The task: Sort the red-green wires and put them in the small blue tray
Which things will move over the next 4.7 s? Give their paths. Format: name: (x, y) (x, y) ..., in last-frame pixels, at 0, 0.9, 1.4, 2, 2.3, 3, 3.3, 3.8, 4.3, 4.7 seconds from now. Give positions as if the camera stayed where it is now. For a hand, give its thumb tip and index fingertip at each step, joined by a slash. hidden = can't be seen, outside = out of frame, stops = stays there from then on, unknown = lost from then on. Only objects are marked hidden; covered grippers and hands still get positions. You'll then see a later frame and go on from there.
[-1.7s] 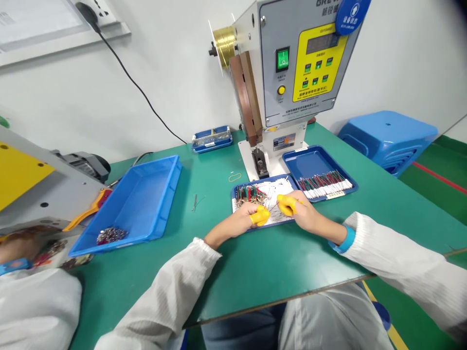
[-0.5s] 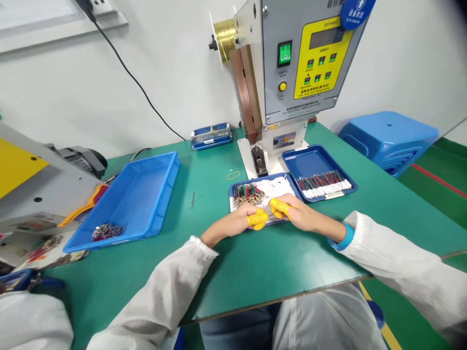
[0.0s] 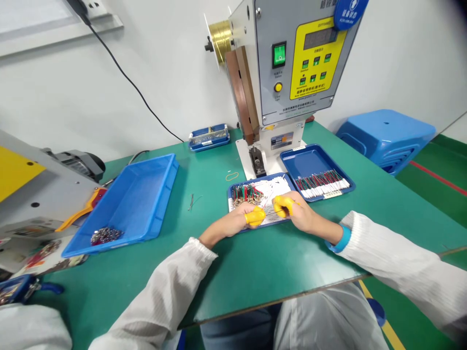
bundle of thin wires with white sleeves: (269, 210) (267, 214) (269, 213) (269, 209) (268, 208) (268, 207) (269, 202) stops
left hand: (266, 216)/(250, 226) (264, 218)/(247, 227) (267, 218)/(249, 226) (263, 214)/(249, 227) (262, 218)/(250, 228) (266, 209)/(261, 225) (266, 204)/(264, 216) stops
right hand: (278, 197)/(287, 213) (272, 205)/(282, 220) (277, 207)/(285, 222) (281, 191)/(276, 191) (277, 207)/(273, 204) (274, 206)/(265, 203) (274, 197)/(266, 191) (275, 191)/(271, 185) (274, 190)/(268, 181) (272, 190)/(269, 181)

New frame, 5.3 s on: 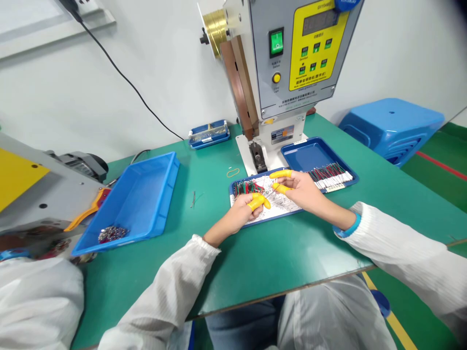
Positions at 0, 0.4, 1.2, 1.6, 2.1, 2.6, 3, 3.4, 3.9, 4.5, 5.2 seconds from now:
left hand: (266, 198)/(266, 208) (271, 205)/(271, 211) (273, 213)/(269, 223) (273, 212)/(269, 222) (273, 211)/(269, 222) (271, 208)/(269, 218) stops

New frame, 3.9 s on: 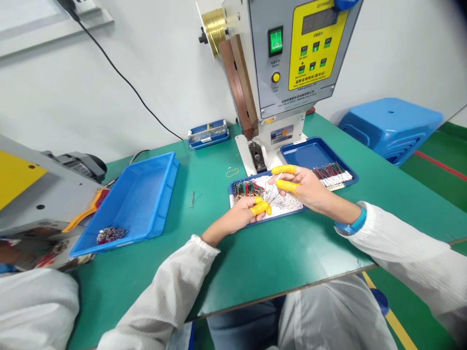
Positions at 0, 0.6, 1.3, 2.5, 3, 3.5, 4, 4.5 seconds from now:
right hand: (276, 184)/(272, 174) (276, 185)/(271, 175) (276, 185)/(272, 175) (275, 186)/(273, 176) (275, 190)/(269, 179) (277, 186)/(271, 175) (276, 187)/(270, 175) (274, 194)/(268, 182)

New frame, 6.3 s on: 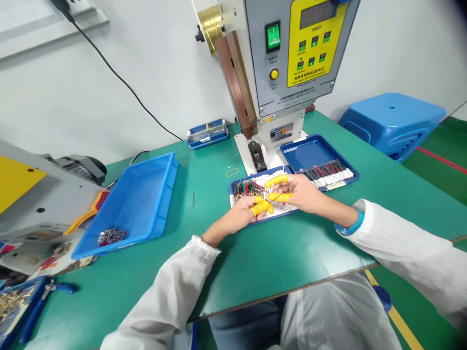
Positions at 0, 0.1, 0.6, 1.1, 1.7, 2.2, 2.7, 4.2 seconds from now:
left hand: (272, 205)/(266, 216) (272, 204)/(268, 216) (271, 203)/(267, 215) (267, 197)/(266, 206) (266, 197)/(263, 208) (266, 197)/(262, 208) (266, 198)/(266, 207) (268, 199)/(261, 211)
right hand: (270, 201)/(268, 189) (269, 202)/(268, 189) (271, 205)/(266, 192) (284, 172)/(285, 163) (280, 181)/(279, 169) (278, 184)/(277, 170) (278, 185)/(277, 169) (270, 193)/(269, 191)

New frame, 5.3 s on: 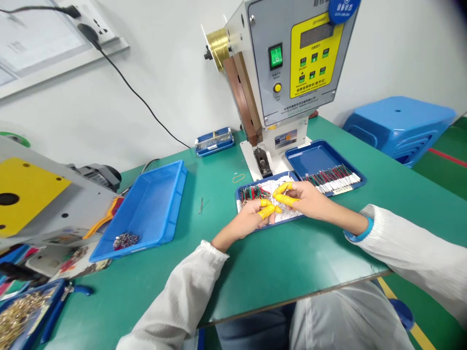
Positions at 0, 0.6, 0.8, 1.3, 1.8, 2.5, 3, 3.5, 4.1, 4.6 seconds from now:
left hand: (278, 207)/(274, 222) (279, 213)/(272, 226) (278, 213)/(271, 226) (277, 209)/(270, 224) (281, 213)/(274, 225) stops

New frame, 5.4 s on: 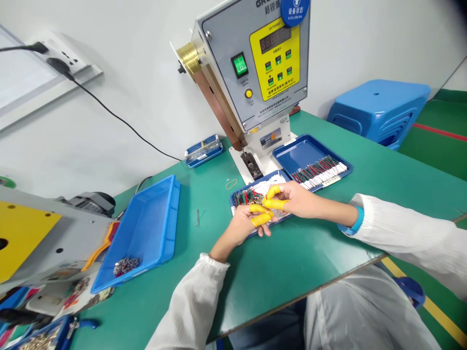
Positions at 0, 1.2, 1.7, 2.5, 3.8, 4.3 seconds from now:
right hand: (265, 207)/(265, 205) (266, 211)/(261, 209) (266, 216)/(263, 212) (266, 211)/(261, 208) (264, 208)/(263, 206) (264, 206)/(263, 204)

